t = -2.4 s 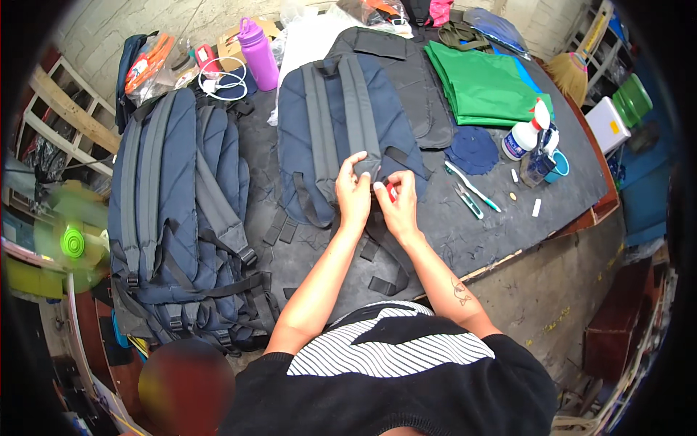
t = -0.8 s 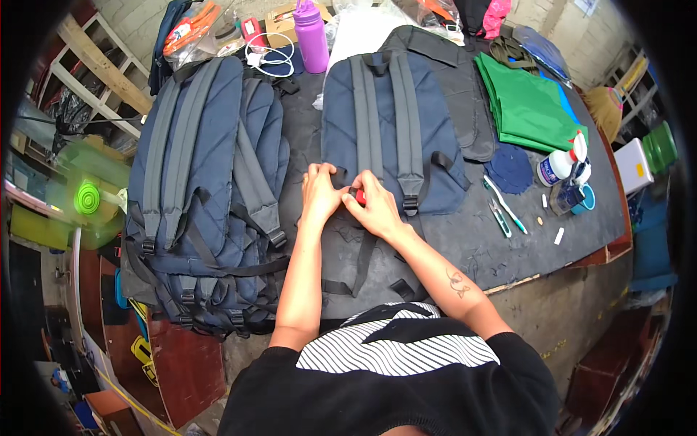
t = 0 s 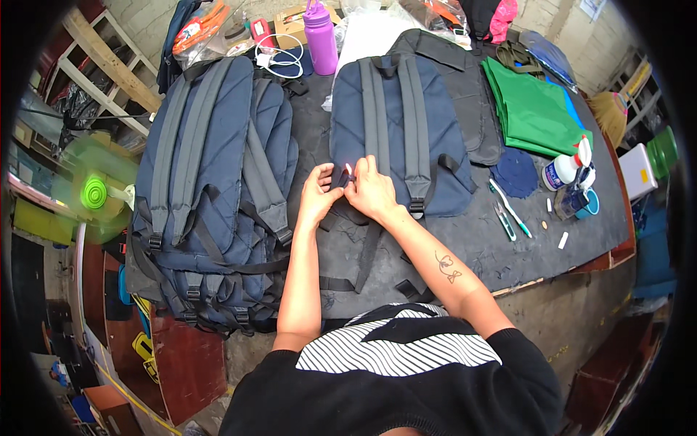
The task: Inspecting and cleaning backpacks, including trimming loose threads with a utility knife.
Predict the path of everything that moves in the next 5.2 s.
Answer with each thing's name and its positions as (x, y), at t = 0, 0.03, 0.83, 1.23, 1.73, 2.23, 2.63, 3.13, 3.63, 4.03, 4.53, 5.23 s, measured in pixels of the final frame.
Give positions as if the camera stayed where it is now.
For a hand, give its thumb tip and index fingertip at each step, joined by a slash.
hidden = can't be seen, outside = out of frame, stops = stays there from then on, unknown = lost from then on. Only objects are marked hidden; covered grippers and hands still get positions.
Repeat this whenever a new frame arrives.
red lighter: (350, 172) (350, 173) (525, 203) (530, 206) stops
green thread snips: (505, 222) (505, 222) (505, 222) (506, 213) (481, 169) (351, 163) (348, 163) (497, 181) (486, 208) (480, 206) (502, 206) (504, 208)
white and teal toothbrush: (510, 208) (510, 208) (510, 208) (510, 208) (510, 208) (510, 208) (510, 208) (510, 208) (510, 208) (510, 208) (510, 208) (426, 203)
left hand: (339, 188)/(333, 166) (338, 185)/(330, 164) (328, 169)/(327, 167) (322, 164)/(324, 162) (334, 166)/(333, 166) (336, 167)/(336, 167) (331, 167)/(333, 168) (405, 148)/(406, 150) (471, 192)/(471, 190) (466, 185)/(465, 184) (404, 184)/(400, 174) (393, 205)/(381, 167)
right hand: (351, 182)/(361, 170) (350, 183)/(361, 171) (500, 214)/(513, 207) (506, 218)/(514, 213) (477, 173)/(486, 168) (357, 167)/(360, 160) (353, 165)/(358, 162) (495, 184)/(500, 181) (484, 211)/(491, 206) (477, 205)/(483, 202) (513, 211)/(518, 208) (438, 218)/(431, 210)

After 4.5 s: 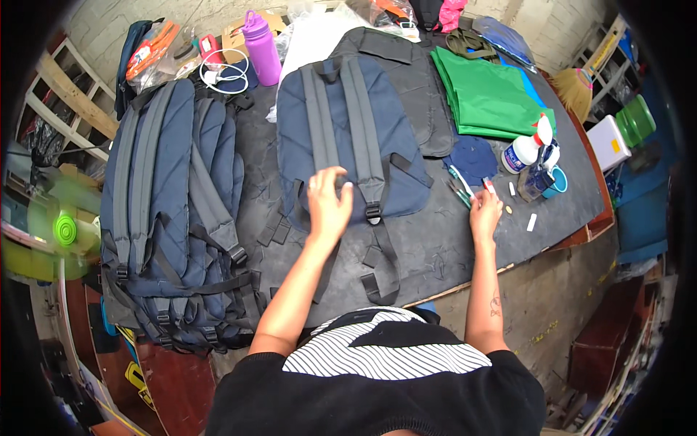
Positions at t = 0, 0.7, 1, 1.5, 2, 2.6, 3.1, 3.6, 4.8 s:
navy backpack panel with grey straps: (346, 141) (346, 141) (346, 141) (337, 151) (332, 155) (339, 171) (337, 164) (333, 155) (344, 147)
white and teal toothbrush: (467, 189) (375, 203) (376, 204) (413, 179) (408, 210) (496, 206) (409, 198) (405, 185) (365, 153)
left hand: (350, 187)/(345, 177) (344, 209)/(328, 172) (342, 244)/(339, 190) (254, 117)/(249, 104) (271, 154)/(258, 125) (280, 240)/(267, 203) (369, 250)/(368, 202) (370, 215)/(371, 183) unknown
right hand: (474, 199)/(480, 195) (391, 216)/(384, 209) (401, 214)/(390, 199) (399, 210)/(415, 208) (408, 226)/(409, 219) (478, 222)/(461, 189) (392, 190)/(379, 181) (387, 180)/(380, 173) (386, 164)/(377, 155)

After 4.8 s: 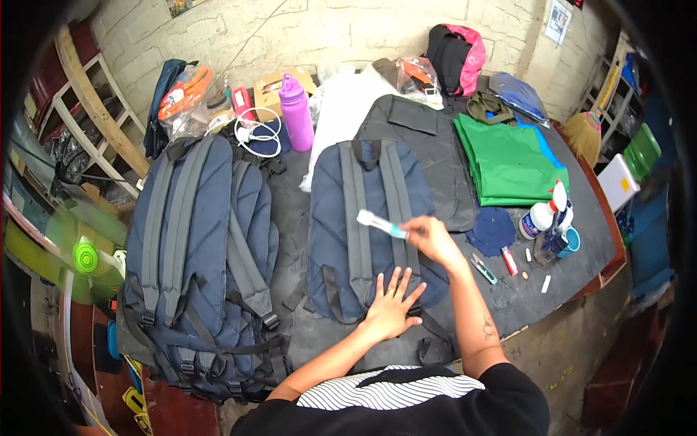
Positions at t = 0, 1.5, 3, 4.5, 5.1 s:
navy backpack panel with grey straps: (375, 227) (375, 227) (293, 188) (175, 214) (175, 214)
green thread snips: (484, 269) (479, 267) (432, 140) hidden (465, 303)
white and teal toothbrush: (394, 230) (498, 261) stops
black lined backpack panel with pocket: (425, 155) (425, 155) hidden (404, 156) (384, 279)
right hand: (413, 241)/(405, 231) (482, 274)/(486, 268) (410, 131)/(406, 122) (442, 187)/(455, 182) (455, 305)/(455, 290)

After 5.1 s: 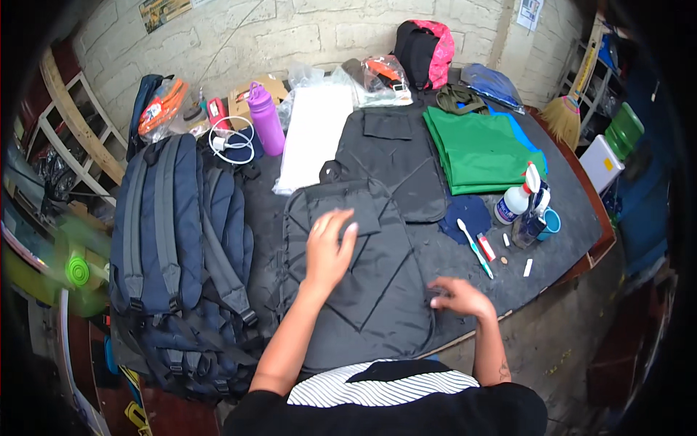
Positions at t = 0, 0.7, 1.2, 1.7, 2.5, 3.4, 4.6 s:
green thread snips: (438, 291) (373, 193) (384, 194) (407, 195) (374, 198) (380, 174) (381, 184)
left hand: (353, 229)/(350, 212) (341, 206)/(333, 207) (335, 193)/(330, 191) (328, 184)/(328, 168) (338, 193)/(334, 190) (338, 195)/(339, 182) (312, 182)/(304, 185)
right hand: (432, 294)/(431, 280) (358, 203)/(365, 202) (373, 199)/(381, 197) (392, 202)/(398, 197) (360, 199)/(368, 196) (366, 177)/(374, 163) (370, 182)/(391, 170)

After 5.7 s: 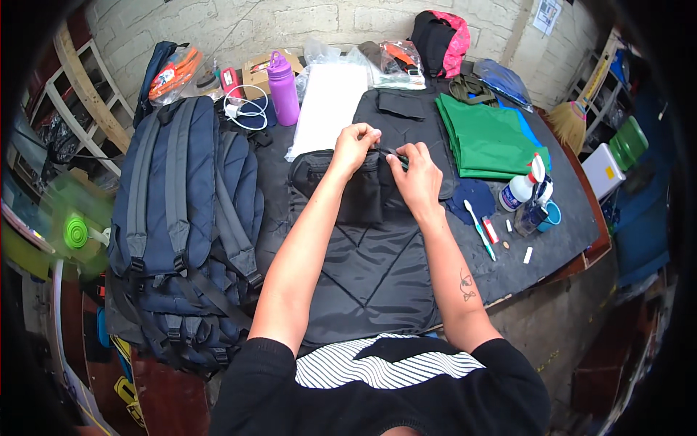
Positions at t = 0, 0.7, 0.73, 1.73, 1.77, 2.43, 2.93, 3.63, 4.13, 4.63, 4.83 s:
green thread snips: (397, 159) (406, 155) (411, 155) (411, 174) (411, 174) (424, 224) (423, 228) (416, 226) (435, 240) (444, 235) (441, 248)
black lined backpack panel with pocket: (365, 249) (365, 248) (365, 248) (363, 246) (363, 246) (345, 251) (349, 252) (347, 251) (349, 249) (353, 226) (353, 226)
left hand: (379, 132)/(378, 141) (376, 129)/(376, 138) (374, 127)/(375, 137) (392, 147)/(388, 148) (392, 147)/(388, 148) (397, 223)/(403, 217) (398, 216)/(399, 211) (400, 198)/(397, 203) (402, 242)/(391, 215) (418, 235)/(424, 225) (415, 235)/(421, 226)
right hand: (391, 157)/(401, 154) (395, 150)/(404, 148) (400, 149)/(409, 145) (396, 169)/(399, 167) (396, 169)/(399, 167) (409, 235)/(417, 222) (414, 221)/(412, 223) (407, 220)/(405, 224) (416, 250)/(419, 242) (437, 232)/(439, 230) (435, 247)/(441, 240)

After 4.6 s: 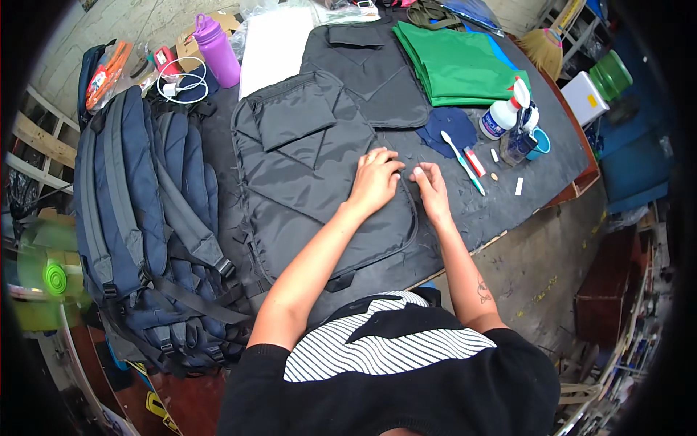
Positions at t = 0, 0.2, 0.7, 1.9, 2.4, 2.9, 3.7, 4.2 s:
green thread snips: (423, 173) (422, 188) (412, 186) (424, 181) hidden hidden hidden hidden
right hand: (415, 171)/(417, 168) (415, 188)/(420, 179) (408, 188)/(413, 180) (407, 180)/(407, 177) (407, 178)/(404, 177) stops

